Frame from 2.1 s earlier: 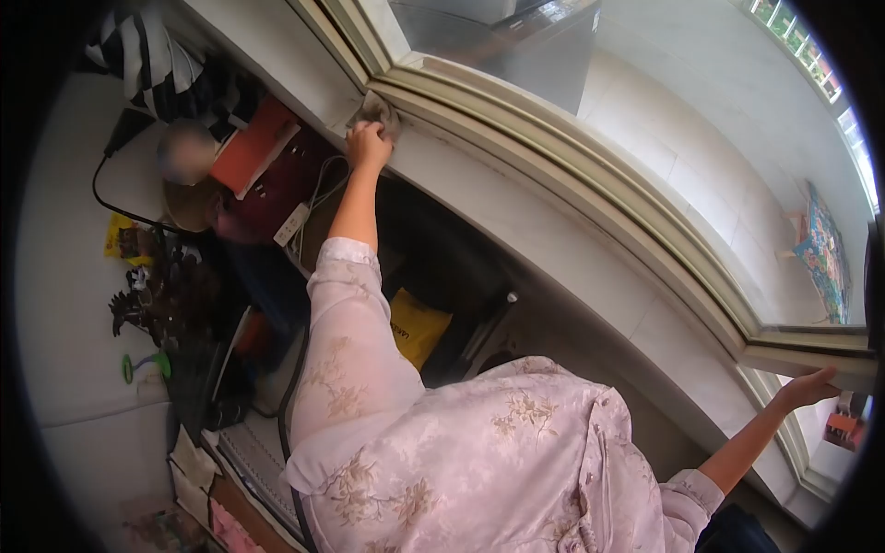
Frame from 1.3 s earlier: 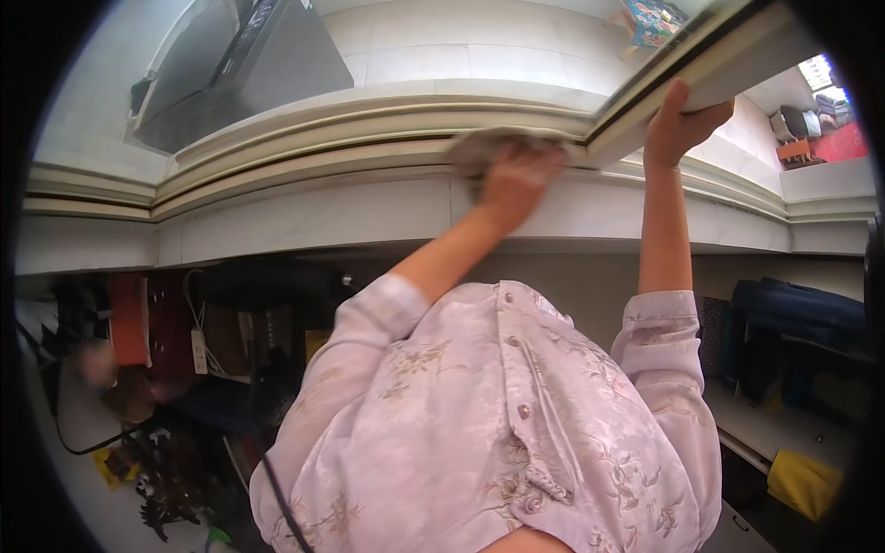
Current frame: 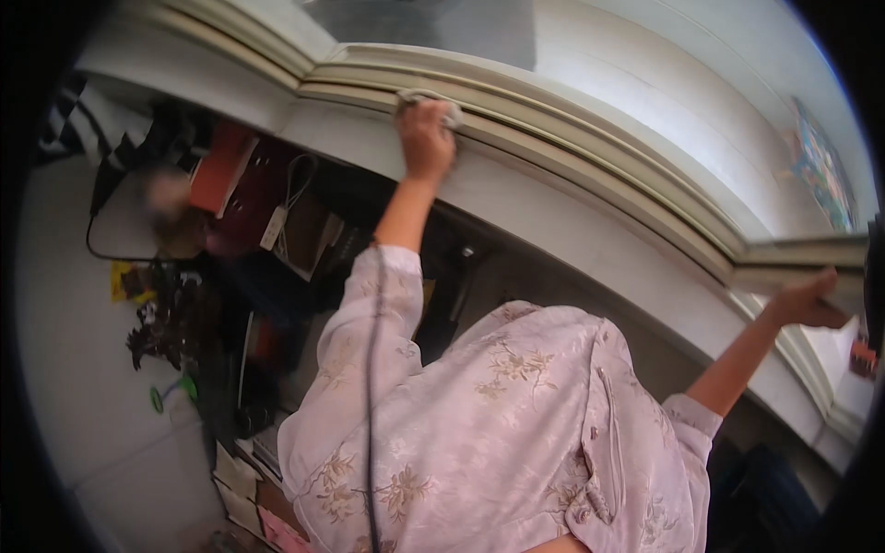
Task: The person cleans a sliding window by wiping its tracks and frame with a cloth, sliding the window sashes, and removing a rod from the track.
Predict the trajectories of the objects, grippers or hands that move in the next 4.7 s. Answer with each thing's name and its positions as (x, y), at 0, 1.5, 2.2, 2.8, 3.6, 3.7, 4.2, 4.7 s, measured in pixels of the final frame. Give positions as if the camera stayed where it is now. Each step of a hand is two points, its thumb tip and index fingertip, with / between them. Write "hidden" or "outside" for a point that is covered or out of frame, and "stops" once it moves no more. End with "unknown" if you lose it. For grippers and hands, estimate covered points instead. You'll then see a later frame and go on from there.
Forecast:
beige cleaning cloth: (427, 108) (478, 160) (357, 149) (386, 161) stops
sliding glass window sash with cream frame: (581, 62) (581, 62) (829, 300) (709, 111) (801, 203) (810, 203) (836, 298) (862, 321)
sliding glass window sash with cream frame: hidden hidden (550, 32) (550, 32) (550, 32) (550, 32) (550, 32) outside
left hand: (441, 125)/(447, 108) (491, 188)/(496, 171) (359, 150)/(353, 133) (386, 115)/(360, 91) (678, 197)/(643, 87) (696, 219)/(666, 103) (349, 16)/(315, 21) (239, 32)/(249, 33)
right hand: (828, 267)/(844, 299) (814, 251)/(846, 288) unknown

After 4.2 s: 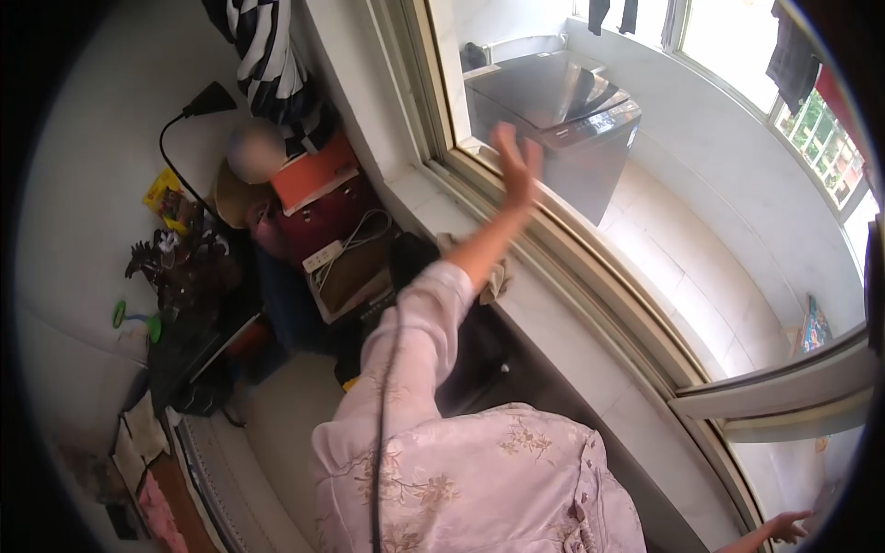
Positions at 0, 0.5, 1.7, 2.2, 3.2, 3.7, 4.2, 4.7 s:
sliding glass window sash with cream frame: (795, 463) (814, 463) (810, 448) (802, 447) (822, 416) (825, 428) (816, 469) (794, 466)
sliding glass window sash with cream frame: (650, 180) (639, 198) (674, 245) (742, 317) (838, 401) (841, 417) (819, 444) (789, 404)
left hand: (534, 140)/(501, 121) (422, 75)/(423, 81) (544, 152)/(544, 144) (676, 282)/(668, 235) (759, 402)/(785, 331) (770, 426)/(800, 348) (762, 426)/(784, 376) (590, 275)/(574, 238)

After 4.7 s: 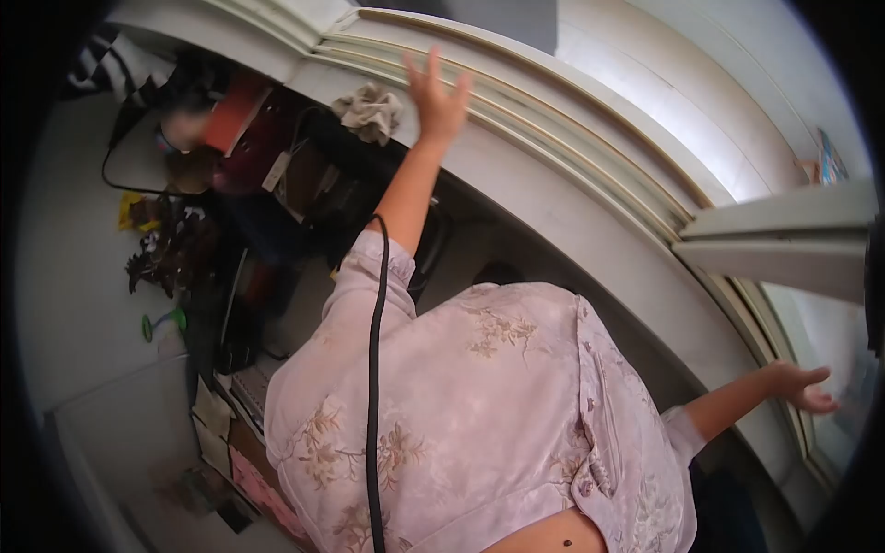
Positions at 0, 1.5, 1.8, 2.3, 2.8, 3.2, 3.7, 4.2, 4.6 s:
beige cleaning cloth: (368, 112) (394, 18) (457, 38) (366, 25) (398, 37) (607, 65) (700, 173) (439, 39) (598, 126)
long brown rod with metal hook: (622, 108) (640, 29) (629, 1) outside outside (726, 73) (748, 116) (725, 123) (684, 110)
left hand: (470, 76)/(436, 46) (410, 23)/(408, 31) (460, 53)/(467, 54) (368, 37)/(366, 38) (417, 42)/(415, 43) (604, 72)/(611, 81) (702, 187)/(711, 200) (425, 40)/(435, 42) (599, 146)/(609, 149)
right hand: (827, 372)/(834, 396) (651, 52)/(660, 46) (666, 53)/(675, 46) (683, 73)/(690, 63) (700, 79)/(707, 70) (715, 83)/(725, 73) (707, 46)/(717, 39) (670, 57)/(685, 53) (664, 100)/(675, 88)

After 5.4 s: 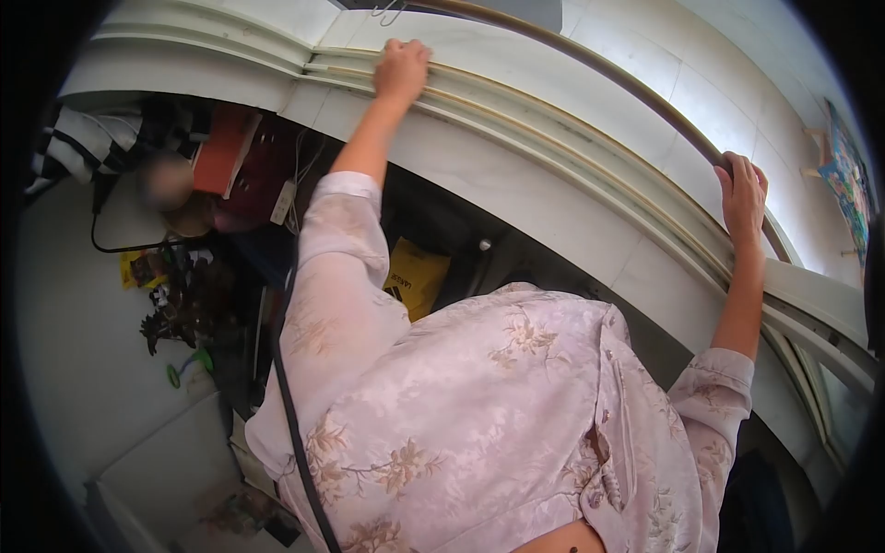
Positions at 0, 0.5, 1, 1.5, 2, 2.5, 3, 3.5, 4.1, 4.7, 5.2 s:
beige cleaning cloth: (412, 53) (357, 51) (324, 53) (469, 68) (534, 93) (478, 70) (434, 62) (422, 59) (437, 71) stops
long brown rod with metal hook: (678, 122) (662, 118) (657, 115) (633, 95) (658, 108) (679, 139) (693, 143) (702, 101) outside outside outside
left hand: (425, 52)/(420, 54) (380, 41)/(376, 45) (339, 41)/(338, 46) (470, 71)/(468, 71) (563, 107)/(562, 112) (510, 77)/(506, 79) (449, 55)/(442, 63) (457, 54)/(442, 33) (447, 9)/outside outside outside
right hand: (718, 166)/(727, 156) (712, 172)/(718, 161) (713, 171)/(716, 156) (675, 138)/(677, 115) (698, 152)/(694, 130) (710, 177)/(722, 156) (708, 166)/(709, 150) (713, 128)/(718, 106) outside (645, 131)/(656, 98) unknown

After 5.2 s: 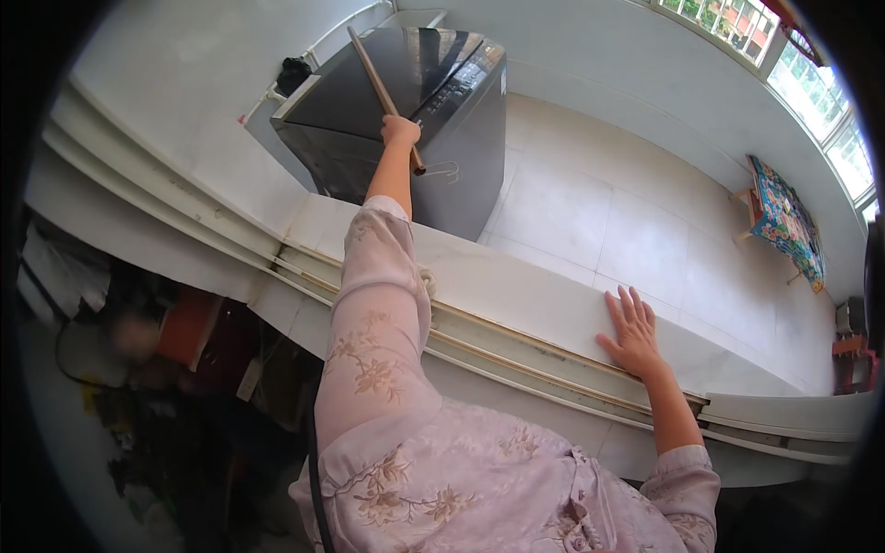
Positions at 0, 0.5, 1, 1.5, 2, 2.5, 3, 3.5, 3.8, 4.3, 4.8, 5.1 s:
beige cleaning cloth: (426, 286) (426, 286) (411, 292) (332, 225) (597, 251) (658, 323) (636, 329) (613, 336) (598, 340) (515, 277) (532, 255) (514, 302)
long brown rod with metal hook: (384, 97) (385, 106) (478, 157) stops
left hand: (413, 129)/(394, 125) (404, 121)/(372, 111) (410, 308)/(416, 280) (335, 237)/(345, 224) (587, 263)/(600, 247) (650, 327)/(668, 336) (671, 270)/(673, 275) (655, 270)/(656, 270) (577, 333)/(598, 346) (488, 279)/(506, 287) (551, 251)/(554, 242) (498, 296)/(509, 293)

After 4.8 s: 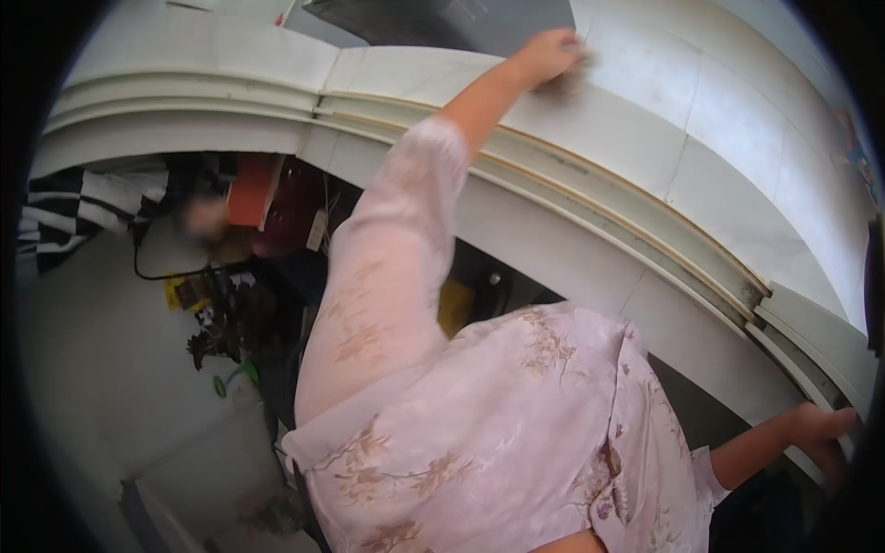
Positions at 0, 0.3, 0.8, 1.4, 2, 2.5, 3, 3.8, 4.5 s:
beige cleaning cloth: (567, 72) (545, 118) (352, 69) (502, 72) (372, 86) (400, 94) (706, 222) (622, 158) (744, 282)
left hand: (576, 60)/(582, 53) (516, 104)/(531, 102) (376, 63)/(371, 53) (478, 63)/(487, 49) (389, 87)/(390, 92) (422, 90)/(416, 92) (701, 228)/(697, 222) (607, 168)/(609, 158) (732, 307)/(749, 305)

